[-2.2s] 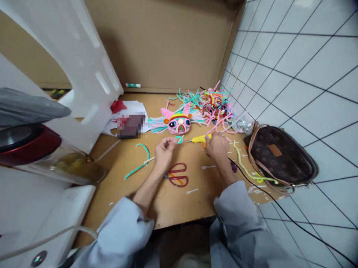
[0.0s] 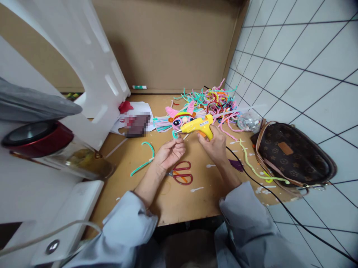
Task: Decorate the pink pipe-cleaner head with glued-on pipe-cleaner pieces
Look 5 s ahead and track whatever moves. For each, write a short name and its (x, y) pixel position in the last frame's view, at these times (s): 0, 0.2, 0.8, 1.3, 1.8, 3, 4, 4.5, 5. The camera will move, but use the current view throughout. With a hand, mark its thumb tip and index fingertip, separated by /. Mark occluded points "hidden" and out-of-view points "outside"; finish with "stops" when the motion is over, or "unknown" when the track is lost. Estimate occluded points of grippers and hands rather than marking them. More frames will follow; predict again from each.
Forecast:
right hand: (200, 134)/(202, 131) (200, 134)/(202, 132) (199, 135)/(201, 133) (201, 134)/(203, 134) (199, 135)/(202, 134) (200, 134)/(205, 136) (201, 134)/(206, 136) (200, 135)/(204, 136) (204, 133)/(209, 135)

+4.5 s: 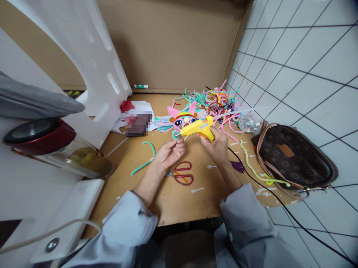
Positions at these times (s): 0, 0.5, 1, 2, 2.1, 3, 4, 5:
yellow hot glue gun: (200, 127) (205, 125) (205, 125) (205, 125) (206, 123) (201, 128) (201, 127) (205, 124)

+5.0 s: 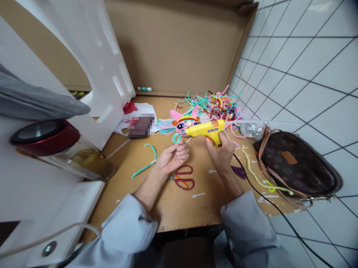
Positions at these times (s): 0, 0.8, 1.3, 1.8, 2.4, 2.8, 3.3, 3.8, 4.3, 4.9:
yellow hot glue gun: (209, 129) (209, 129) (219, 129) (211, 139) (221, 142) (222, 145) (227, 148) stops
small teal pipe-cleaner ring: (176, 138) (177, 139) (169, 133) (174, 132) (179, 134) (181, 136) (187, 136) (192, 120) stops
left hand: (182, 144)/(176, 145) (183, 143)/(177, 145) (171, 135)/(169, 139) (176, 134)/(171, 139) (182, 137)/(176, 141) (183, 138)/(178, 141) (188, 136)/(183, 142) (191, 118)/(187, 125) (188, 120)/(187, 126) (188, 119)/(187, 126)
right hand: (209, 138)/(213, 143) (209, 138)/(214, 142) (216, 136)/(222, 135) (211, 145)/(219, 140) (225, 147)/(230, 145) (228, 148)/(232, 147) (210, 138)/(206, 138) (199, 121)/(195, 122) (196, 116)/(194, 120) (196, 118)/(193, 118)

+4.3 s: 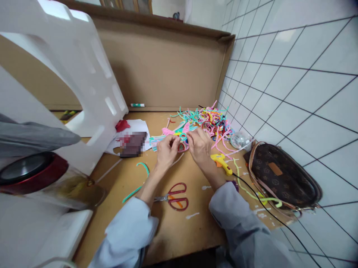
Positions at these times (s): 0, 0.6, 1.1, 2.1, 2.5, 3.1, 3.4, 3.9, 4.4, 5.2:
left hand: (179, 139)/(179, 144) (179, 138)/(179, 144) (180, 138)/(180, 143) (167, 139)/(157, 137) (173, 142)/(163, 139) (179, 142)/(166, 140) stops

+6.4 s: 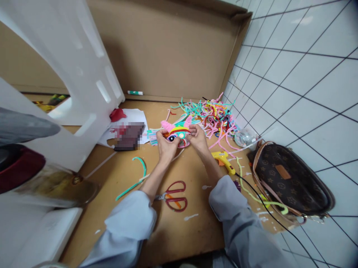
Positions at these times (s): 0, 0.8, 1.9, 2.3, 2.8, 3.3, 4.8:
left hand: (178, 138)/(166, 132) (178, 138)/(166, 132) (177, 139)/(166, 132) (177, 138)/(166, 132) (175, 139)/(166, 134) (176, 139)/(170, 134) (176, 139)/(176, 136)
right hand: (185, 135)/(187, 127) (185, 135)/(188, 128) (185, 136)/(183, 134) (185, 135)/(180, 134) stops

